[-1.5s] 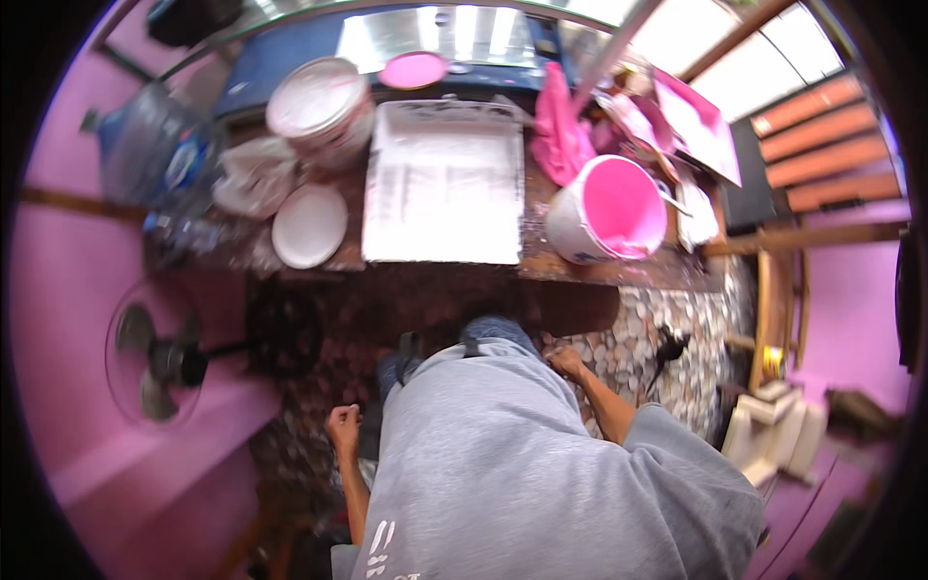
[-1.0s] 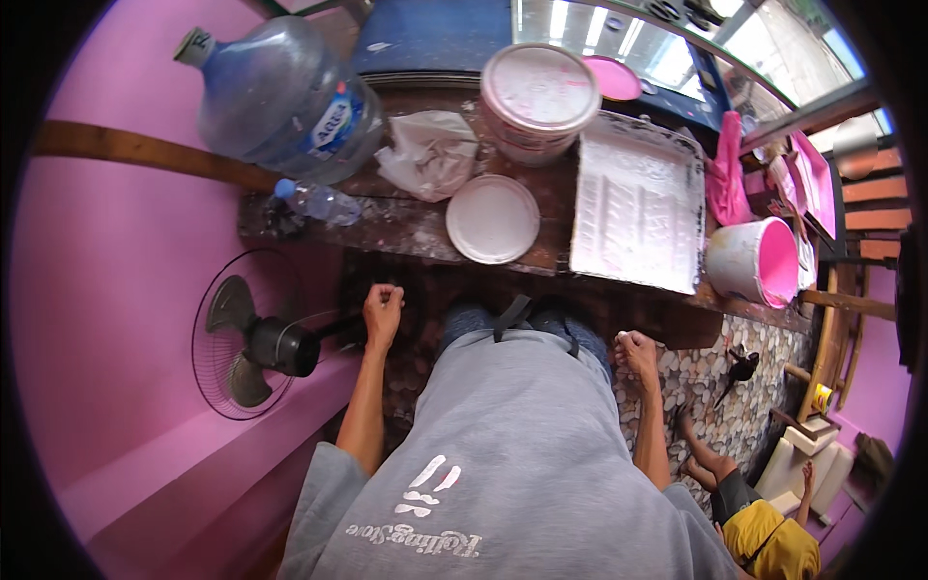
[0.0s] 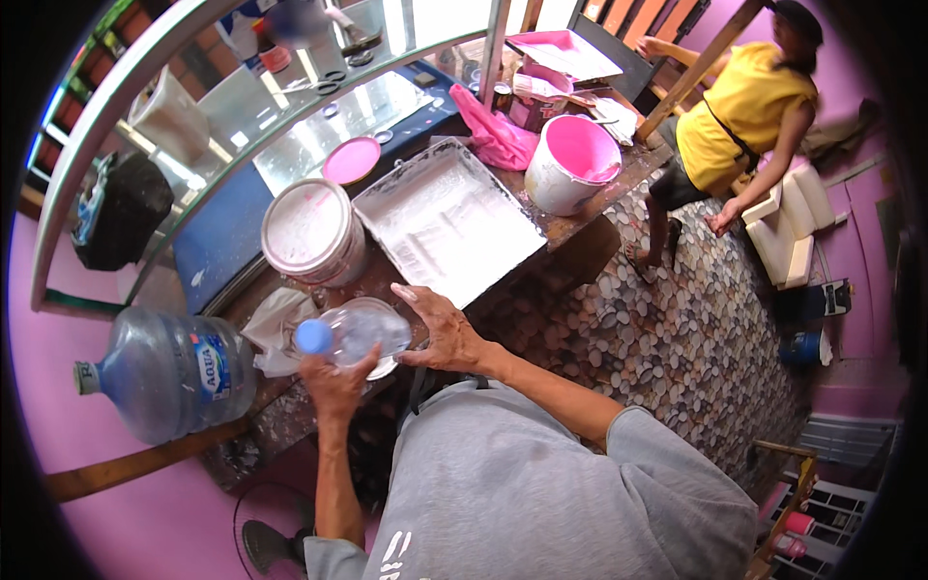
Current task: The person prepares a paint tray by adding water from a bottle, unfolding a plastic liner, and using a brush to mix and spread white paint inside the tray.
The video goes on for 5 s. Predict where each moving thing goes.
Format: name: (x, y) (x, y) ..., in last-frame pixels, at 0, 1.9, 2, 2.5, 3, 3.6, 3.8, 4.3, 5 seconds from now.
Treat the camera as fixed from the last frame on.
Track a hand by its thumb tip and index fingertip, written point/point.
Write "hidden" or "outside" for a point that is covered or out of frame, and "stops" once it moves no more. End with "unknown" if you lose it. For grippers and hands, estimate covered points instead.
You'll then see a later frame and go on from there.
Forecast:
small clear plastic water bottle: (355, 333) (612, 232) (620, 233) (641, 221) (636, 214) (632, 212) (630, 209) (622, 201) (507, 251)
blue bottle cap: (313, 338) (610, 145) (544, 175) (361, 446) (380, 473) (389, 474) (390, 476) (388, 472) (325, 407)
left hand: (377, 349)/(349, 326) (564, 171)/(543, 163) (498, 201)/(484, 197) (351, 438)/(353, 446) (373, 462)/(372, 466) (384, 468)/(382, 476) (386, 470)/(386, 479) (381, 466)/(383, 476) (339, 415)/(333, 407)
right hand: (403, 352)/(402, 286) (577, 262)/(597, 229) (591, 258)/(612, 231) (624, 239)/(643, 213) (625, 233)/(638, 210) (622, 227)/(634, 206) (621, 226)/(632, 205) (612, 218)/(627, 198) (511, 284)/(511, 238)

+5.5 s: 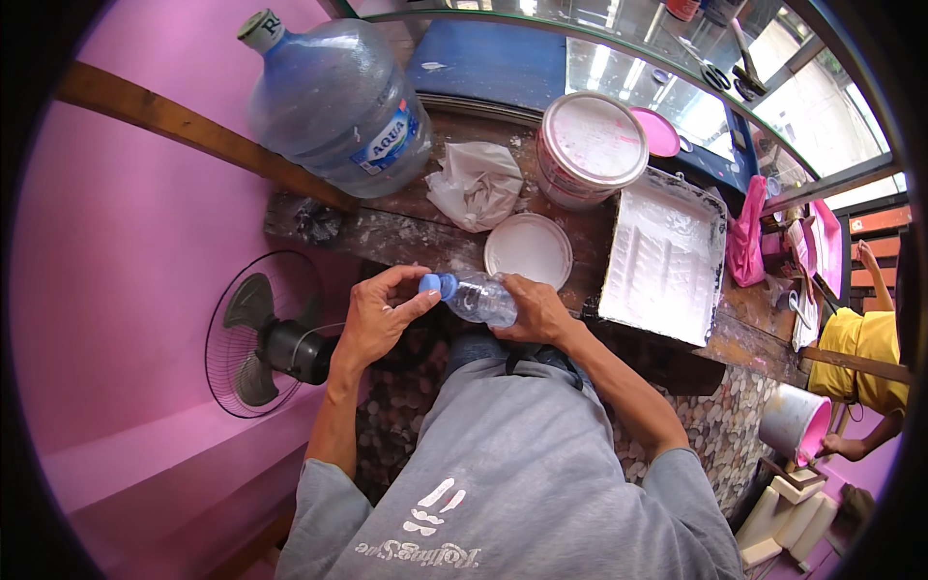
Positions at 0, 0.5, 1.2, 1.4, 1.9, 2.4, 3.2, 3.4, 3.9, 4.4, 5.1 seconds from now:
small clear plastic water bottle: (481, 300) (418, 277) (403, 253) (415, 253) (420, 252) (408, 232) stops
blue bottle cap: (429, 286) (377, 258) (372, 235) (383, 229) (395, 243) (376, 215) stops
knotted white plastic bag of paint: (476, 184) (476, 184) (476, 184) (476, 184) (476, 184) (470, 188) (466, 184) (453, 167) (454, 152) (685, 317) (784, 451)
left hand: (436, 294)/(431, 278) (381, 259)/(371, 253) (383, 234)/(360, 237) (391, 237)/(380, 225) (402, 254)/(398, 230) (386, 221)/(375, 208) (416, 308)/(394, 286) (428, 296)/(397, 285) (429, 293)/(435, 289) (537, 213)/(563, 211) (784, 414)/(774, 426)
right hand: (498, 326)/(500, 276) (429, 298)/(430, 251) (405, 272)/(416, 229) (410, 276)/(422, 230) (455, 226)/(469, 209) (473, 165)/(485, 168) (489, 147)/(495, 169) (481, 126)/(482, 148) (459, 94)/(466, 131) (742, 249)/(709, 292) (826, 472)/(809, 482)

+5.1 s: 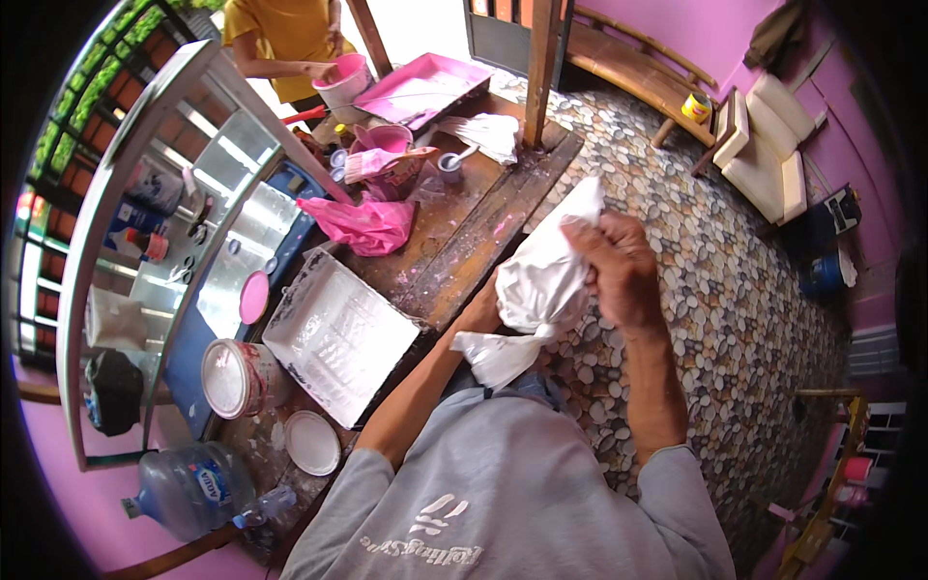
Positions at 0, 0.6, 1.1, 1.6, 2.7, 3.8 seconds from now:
knotted white plastic bag of paint: (544, 278) (695, 198) (691, 103) (633, 65) (646, 148) (678, 194)
pink paint tray: (422, 91) (422, 91) (422, 91) (422, 91) (430, 90) (471, 76)
paint roller with red handle: (362, 112) (362, 112) (362, 112) (362, 112) (383, 122) (426, 101)
left hand: (506, 257)/(547, 252) (667, 197)/(681, 208) (697, 123)/(667, 95) (648, 81)/(638, 73) (669, 141)/(670, 149) (702, 189)/(707, 197)
right hand: (572, 222)/(577, 266) (727, 154)/(728, 167) (704, 83)/(702, 92) (638, 59)/(647, 67) (461, 116)/(456, 125) (505, 95)/(497, 99)

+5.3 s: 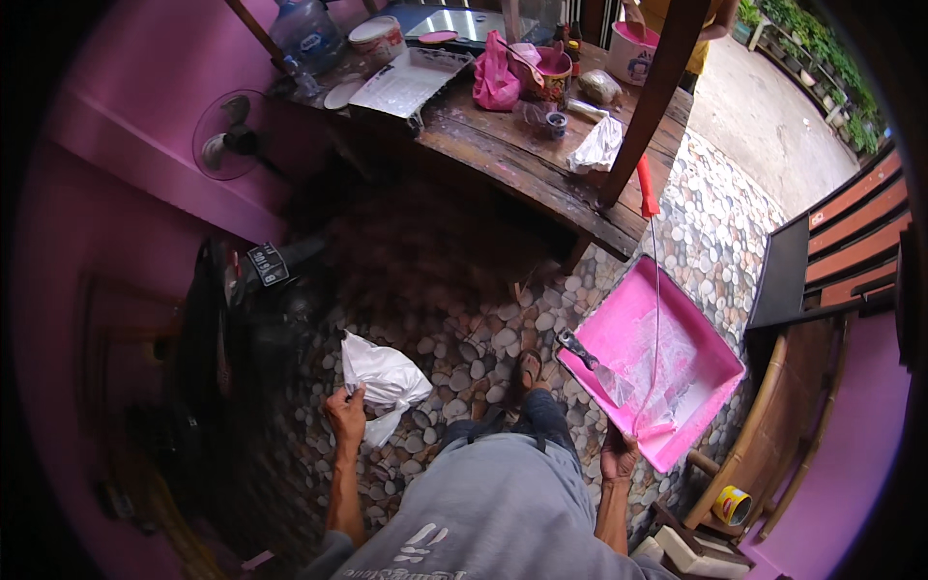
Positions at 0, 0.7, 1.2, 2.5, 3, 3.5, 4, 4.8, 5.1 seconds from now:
knotted white plastic bag of paint: (384, 376) (339, 329) (317, 292) (328, 188) (348, 187) (417, 187) (510, 163) (523, 254) (516, 232)
pink paint tray: (652, 362) (587, 420) (504, 266) (467, 121) stops
paint roller with red handle: (657, 290) (593, 348) (479, 193) (450, 85) (451, 86) (451, 86) (451, 86) (476, 119) (475, 120)
left hand: (363, 386)/(358, 391) (318, 331)/(315, 334) (294, 293)/(292, 296) (308, 193)/(304, 197) (331, 190)/(326, 194) (405, 179)/(402, 180) (488, 170)/(489, 170) (471, 93)/(464, 94) (469, 91)/(465, 92)
right hand: (627, 439)/(630, 414) (546, 490)/(560, 467) (480, 354)/(484, 341) (455, 166)/(459, 163) (373, 213)/(394, 201) (404, 217)/(427, 199) (506, 214)/(514, 204) (514, 289)/(522, 296) (508, 264)/(511, 273)

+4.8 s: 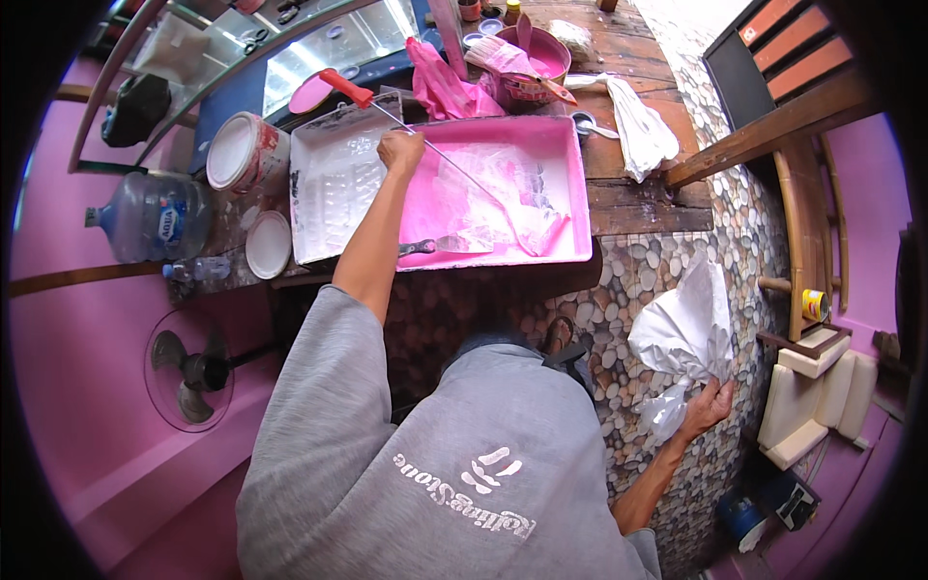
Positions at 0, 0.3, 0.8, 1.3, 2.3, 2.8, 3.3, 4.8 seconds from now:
knotted white plastic bag of paint: (684, 331) (676, 321) (676, 318) (665, 315) (660, 310) (697, 340) (746, 340) (735, 342)
paint roller with red handle: (450, 162) (452, 164) (422, 164) (400, 157) stops
left hand: (418, 135)/(408, 141) (416, 135)/(410, 138) (379, 120)/(378, 125) (377, 123)/(375, 128) (512, 209)/(507, 170) (653, 207)/(648, 156) (678, 221)/(663, 169) (667, 228)/(667, 217)
right hand: (713, 378)/(715, 374) (710, 372)/(710, 372) (709, 365)/(704, 373) (697, 365)/(693, 369) (698, 357)/(691, 357) (727, 375)/(723, 370) (769, 373)/(767, 365) (763, 368)/(760, 359)

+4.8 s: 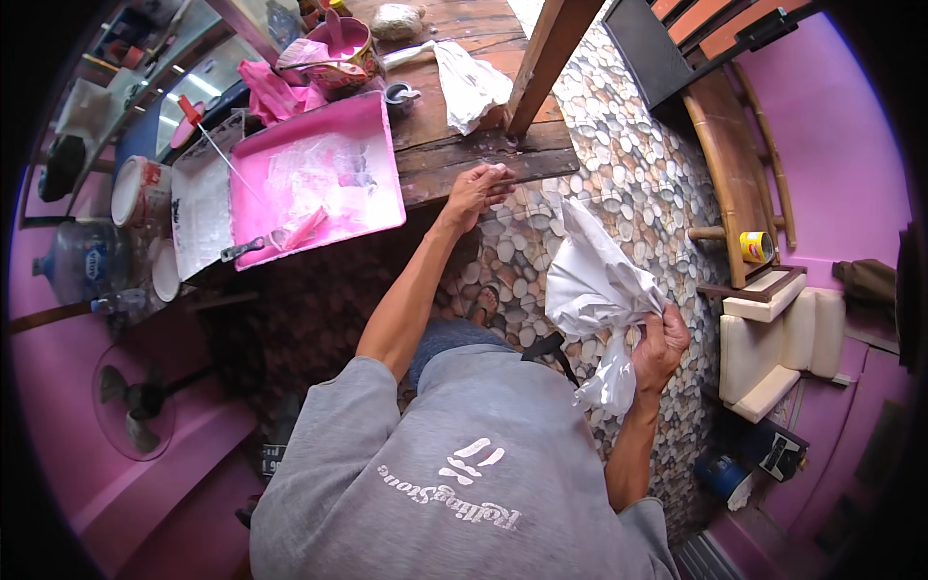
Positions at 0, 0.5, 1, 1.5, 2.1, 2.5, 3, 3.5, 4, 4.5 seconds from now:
knotted white plastic bag of paint: (597, 283) (545, 222) (444, 178) (434, 193) (424, 200) (419, 183) (407, 139) (408, 199) (426, 234) (425, 232)
left hand: (503, 174)/(507, 164) (497, 222)/(536, 221) (435, 248)/(486, 244) (446, 263)/(486, 253) (452, 267)/(486, 259) (445, 241)/(478, 238) (423, 199)/(458, 196) (430, 259)/(462, 236) (451, 292)/(473, 276) (450, 269)/(453, 234)
right hand: (649, 310)/(642, 299) (616, 219)/(604, 210) (472, 129)/(467, 133) (441, 150)/(449, 145) (410, 135)/(431, 155) (408, 121)/(420, 130) (439, 95)/(411, 73) (415, 151)/(412, 132) (424, 192)/(429, 198) (433, 197)/(434, 193)

